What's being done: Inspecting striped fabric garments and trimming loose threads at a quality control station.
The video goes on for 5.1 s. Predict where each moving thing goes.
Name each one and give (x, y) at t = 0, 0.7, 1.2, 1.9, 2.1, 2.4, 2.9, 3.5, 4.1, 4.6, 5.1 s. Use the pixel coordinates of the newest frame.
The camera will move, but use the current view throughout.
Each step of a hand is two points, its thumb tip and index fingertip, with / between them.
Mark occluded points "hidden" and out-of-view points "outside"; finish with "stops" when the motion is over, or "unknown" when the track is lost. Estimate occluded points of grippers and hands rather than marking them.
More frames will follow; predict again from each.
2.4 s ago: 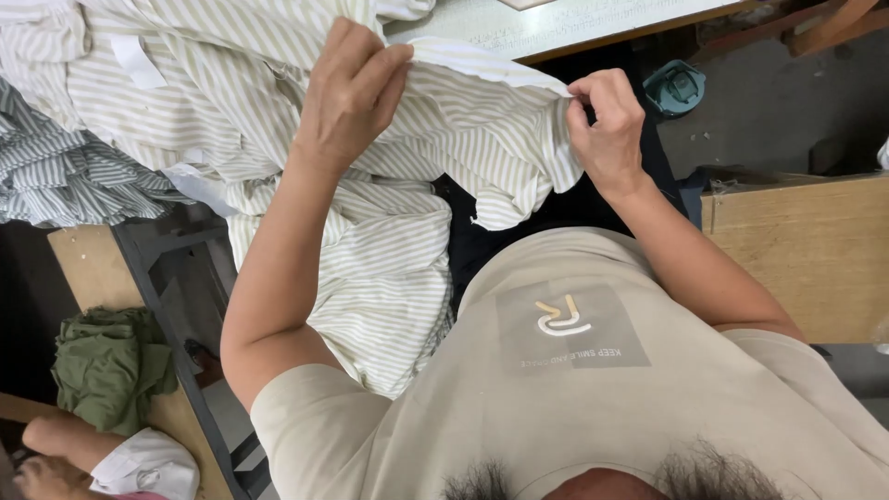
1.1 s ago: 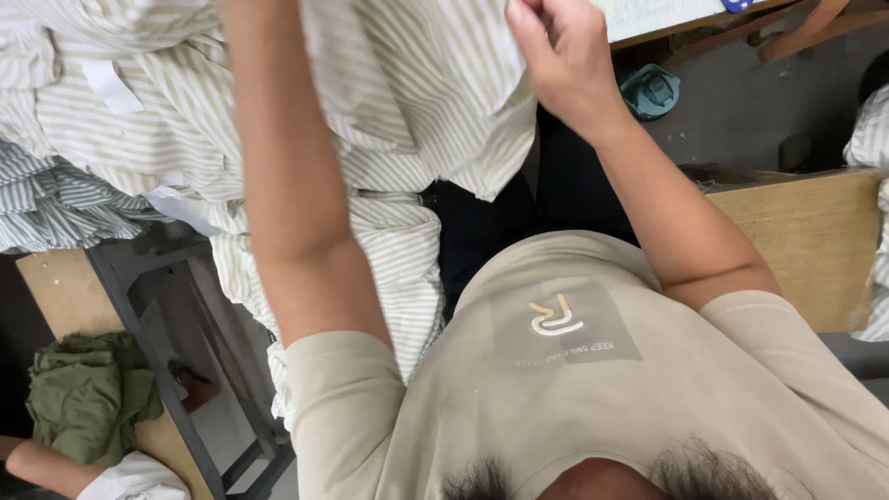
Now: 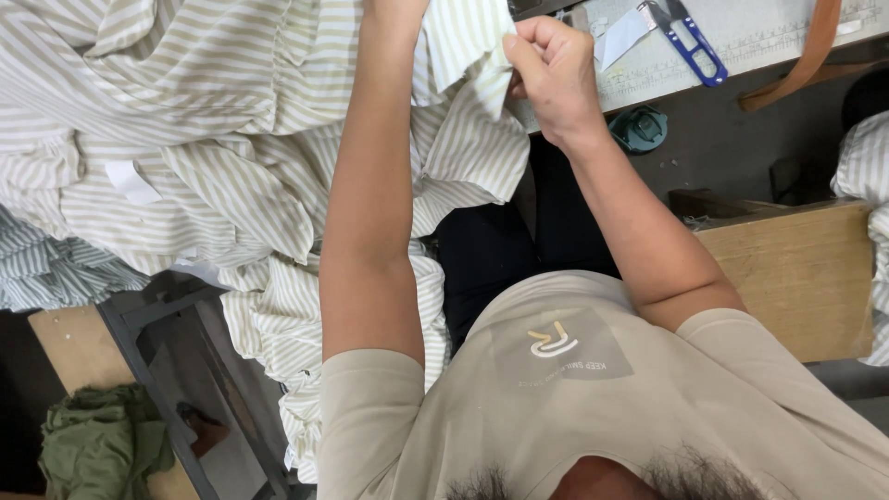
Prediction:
beige striped shirt: (313, 83) (319, 83) (325, 100) (319, 93) (323, 92) (312, 97) (295, 97) (323, 95) (318, 79) (320, 88) (313, 97)
left hand: outside outside (326, 119)/(307, 105) (436, 61)/(474, 19) (421, 73)/(482, 33) (423, 30)/(436, 34) (376, 5)/(366, 14) (277, 122)/(284, 122) (357, 144)/(348, 128) (479, 72)/(493, 34) (469, 44)/(482, 20)
right hand: (505, 39)/(501, 55) (504, 73)/(493, 75) (489, 111)/(497, 105) (510, 122)/(497, 123) (517, 111)/(506, 116) (516, 108)/(501, 111) (512, 92)/(497, 95) (576, 80)/(591, 57) (497, 96)/(510, 110) (501, 96)/(505, 109) (489, 76)/(488, 86)

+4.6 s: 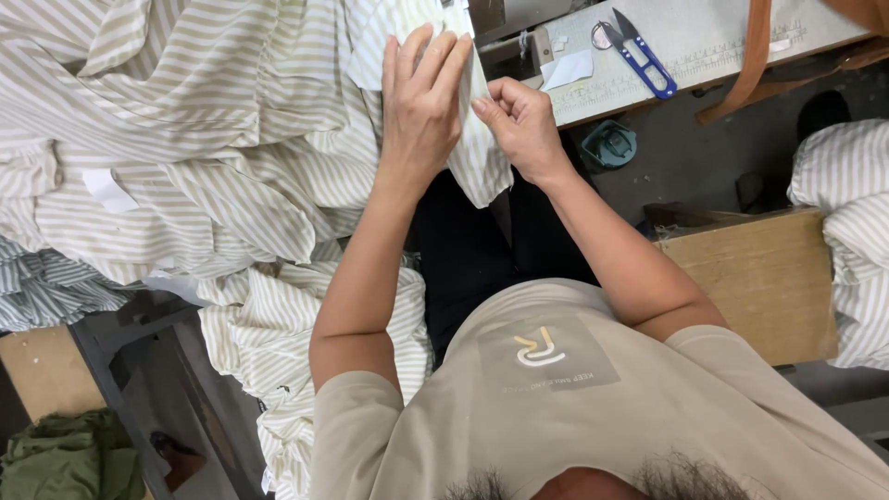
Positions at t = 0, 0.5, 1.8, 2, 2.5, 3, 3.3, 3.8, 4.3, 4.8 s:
beige striped shirt: (299, 90) (292, 99) (289, 107) (288, 109) (311, 111) (310, 120) (317, 114) (310, 108) (305, 103) (247, 106)
small white garment label: (568, 69) (568, 69) (556, 83) (553, 88) (558, 110) (555, 68) (544, 63) (548, 64) (528, 62) (445, 19)
left hand: (450, 75)/(463, 40) (441, 50)/(452, 28) (411, 44)/(443, 30) (403, 55)/(442, 40) (258, 126)/(250, 90) (472, 136)/(476, 127) (485, 147)/(475, 133) (472, 146)/(478, 165) (423, 151)/(450, 144) (352, 15)/(372, 18)
right hand: (473, 100)/(478, 113) (462, 81)/(461, 91) (545, 123)/(555, 83) (550, 117)/(554, 89) (567, 108)/(560, 111) (566, 75)/(562, 72) (547, 68)/(550, 64) (549, 71)/(550, 67) (541, 64)/(534, 56) (437, 48)/(442, 26)

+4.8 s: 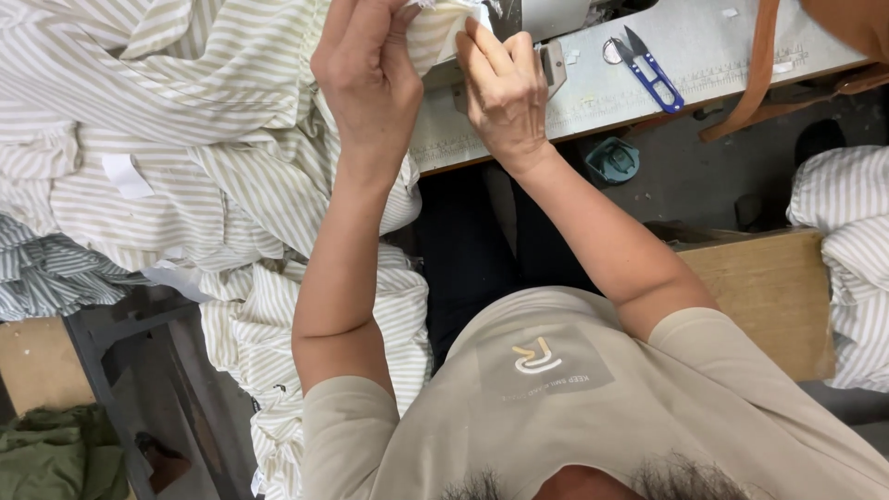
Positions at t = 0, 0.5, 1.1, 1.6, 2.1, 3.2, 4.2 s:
beige striped shirt: (278, 90) (283, 93) (280, 86) (281, 88) (292, 89) (289, 92) (298, 98)
left hand: (390, 5)/(410, 9) outside/(376, 30) (417, 2)/outside (423, 15)/(447, 1) (425, 36)/(456, 24) (453, 85)/(448, 96) (468, 102)/(476, 125)
right hand: (461, 48)/(467, 28) (482, 70)/(439, 39) (454, 78)/(441, 36) (448, 80)/(447, 34) (455, 76)/(450, 38) (483, 95)/(483, 99) (479, 66)/(485, 78)

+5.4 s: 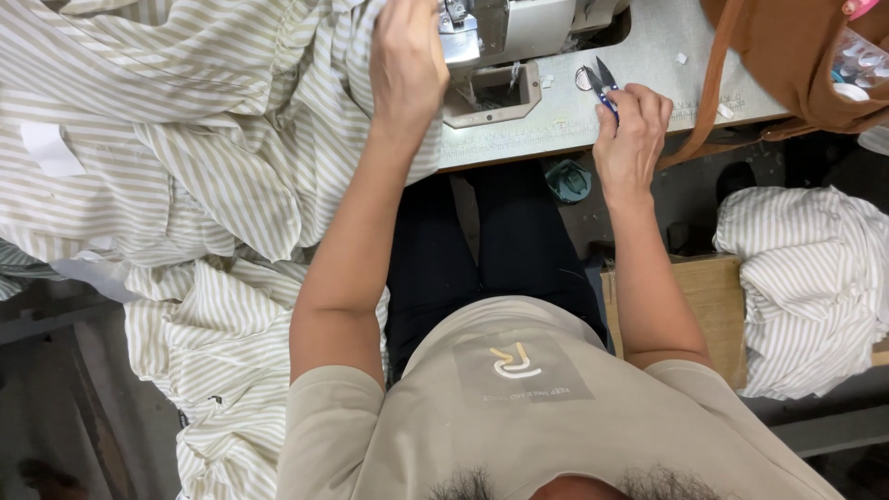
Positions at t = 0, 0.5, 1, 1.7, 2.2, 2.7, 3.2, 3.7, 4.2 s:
beige striped shirt: (271, 90) (262, 97) (252, 104) (245, 129) (372, 192) (358, 216) (442, 224) (474, 212) (445, 190)
blue thread snips: (607, 93) (614, 125) (463, 84) (553, 97) (565, 164) (565, 164) (565, 164) (565, 164) hidden
right hand: (605, 104)/(610, 94) (613, 139)/(620, 134) (474, 80)/(482, 75) (563, 86)/(577, 73) (495, 105)/(467, 120) (402, 154)/(418, 172) (681, 128)/(666, 145) (715, 155)/(706, 164) (635, 124)/(639, 135)

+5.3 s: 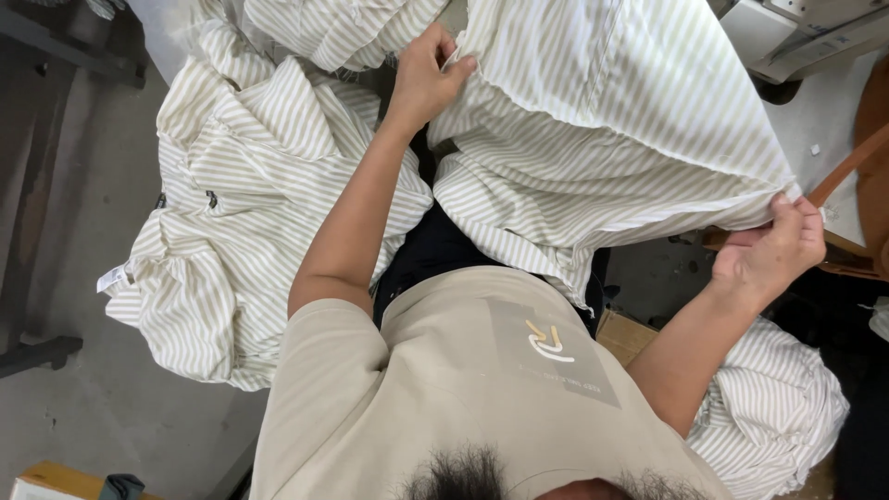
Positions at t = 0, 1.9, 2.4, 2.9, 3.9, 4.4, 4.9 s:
beige striped shirt: (597, 132) hidden hidden (63, 308) (409, 148) stops
beige striped shirt: (340, 28) (340, 28) (340, 28) (340, 28) (340, 28) outside outside

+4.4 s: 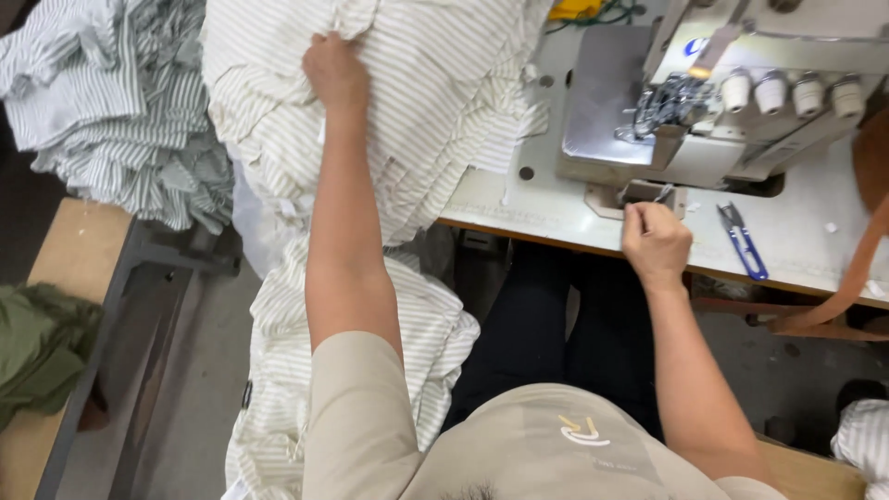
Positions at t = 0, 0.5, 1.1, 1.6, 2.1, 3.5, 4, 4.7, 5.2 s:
beige striped shirt: (382, 90) (357, 144) (455, 423) (556, 269) (542, 324) (554, 318) (561, 318) (564, 312) (566, 310)
left hand: (339, 52)/(334, 36) (283, 300)/(302, 285) outside (313, 217)/(326, 222) (385, 310)/(390, 286) (562, 369)/(580, 351) (496, 306)/(535, 288) (554, 288)/(549, 279) (566, 288)/(582, 284)
right hand: (634, 207)/(632, 213) (574, 202)/(587, 182) (582, 346)/(574, 331) (816, 321)/(823, 329) (678, 340)/(676, 338) (625, 327)/(614, 302) (568, 289)/(570, 292) (576, 330)/(555, 313) (589, 310)/(576, 307)

